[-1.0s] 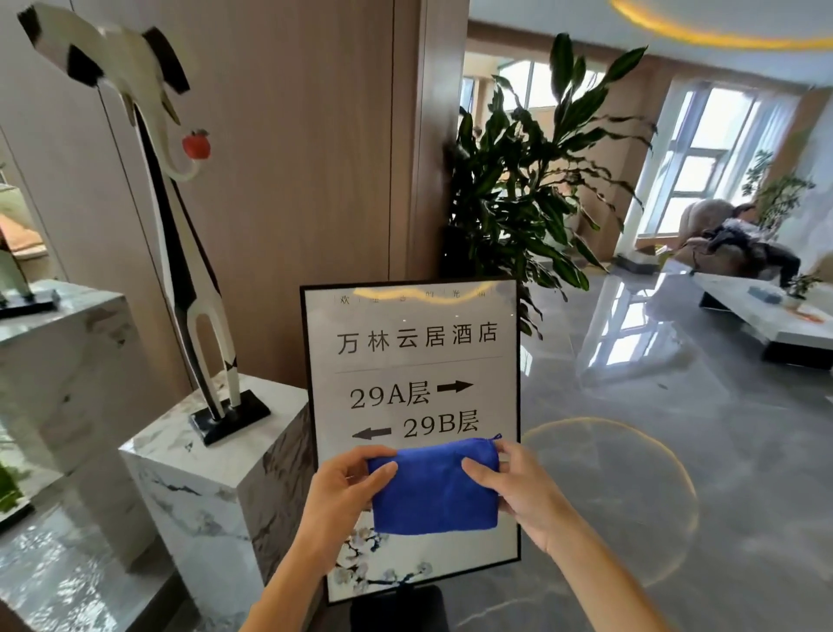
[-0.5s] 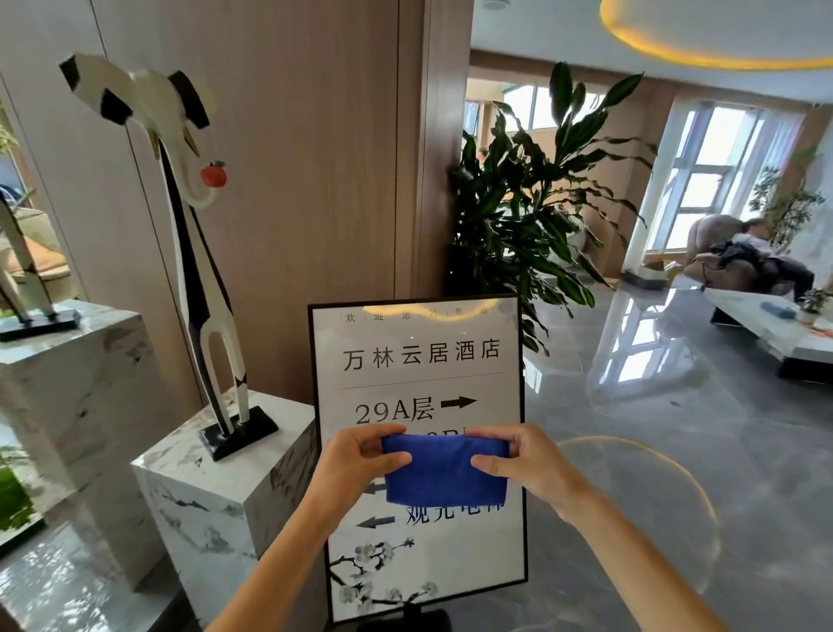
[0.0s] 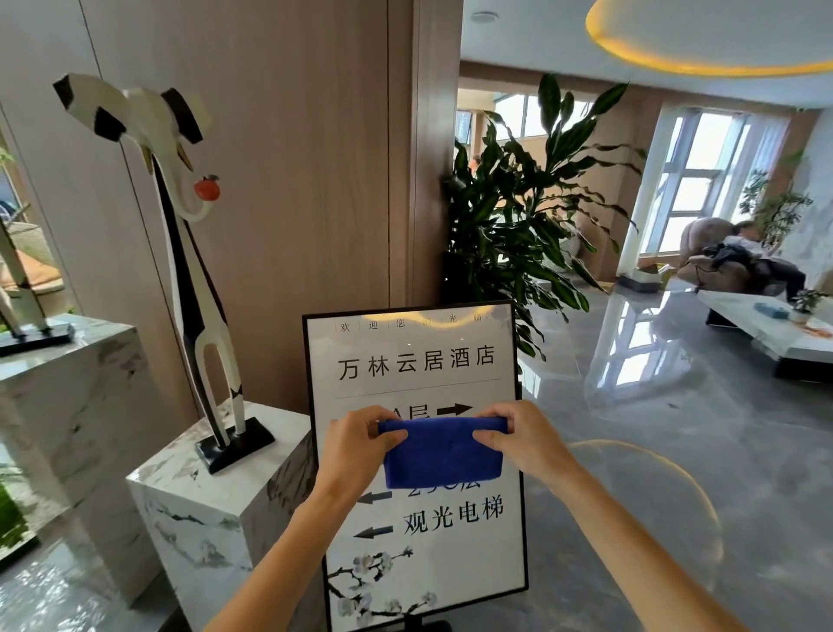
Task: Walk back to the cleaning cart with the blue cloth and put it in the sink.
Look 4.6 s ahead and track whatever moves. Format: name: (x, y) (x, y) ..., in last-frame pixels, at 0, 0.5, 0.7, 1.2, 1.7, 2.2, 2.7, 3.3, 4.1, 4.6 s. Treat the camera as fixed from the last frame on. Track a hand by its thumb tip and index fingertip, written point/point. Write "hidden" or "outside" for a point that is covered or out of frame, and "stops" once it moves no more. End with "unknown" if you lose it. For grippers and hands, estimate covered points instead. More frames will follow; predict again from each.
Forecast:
folded blue cloth: (444, 452) (450, 414) (461, 412) (478, 424) (574, 498) outside hidden hidden hidden hidden
left hand: (399, 430)/(404, 426) (403, 392)/(413, 394) (414, 392)/(424, 394) (432, 402)/(439, 399) (527, 451)/(534, 448) (764, 629)/outside unknown
right hand: (475, 431)/(468, 429) (480, 395)/(478, 391) (491, 395)/(486, 383) (515, 413)/(514, 414) (630, 510)/(624, 501) outside unknown

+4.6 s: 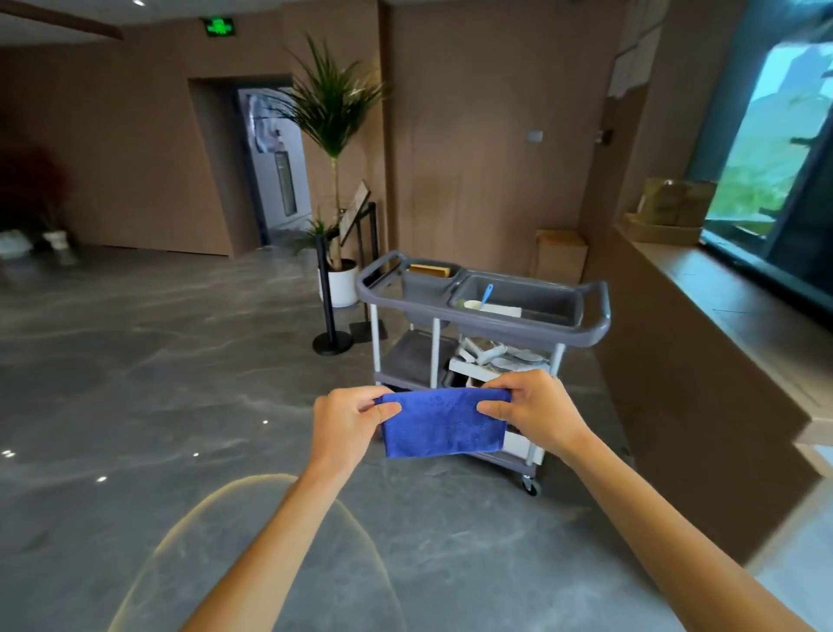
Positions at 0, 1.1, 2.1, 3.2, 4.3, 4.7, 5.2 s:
folded blue cloth: (442, 422) (496, 323) (528, 281) (534, 274) (541, 306) (538, 316) (536, 328)
left hand: (390, 411)/(393, 415) (466, 310)/(470, 305) (504, 272)/(504, 273) (518, 270)/(520, 268) (526, 305)/(532, 294) (528, 317)/(529, 308) (525, 327)/(524, 320)
right hand: (483, 406)/(477, 401) (523, 318)/(518, 311) (547, 277)/(546, 273) (550, 272)/(547, 264) (555, 310)/(554, 302) (550, 320)/(548, 309) (547, 329)/(550, 323)

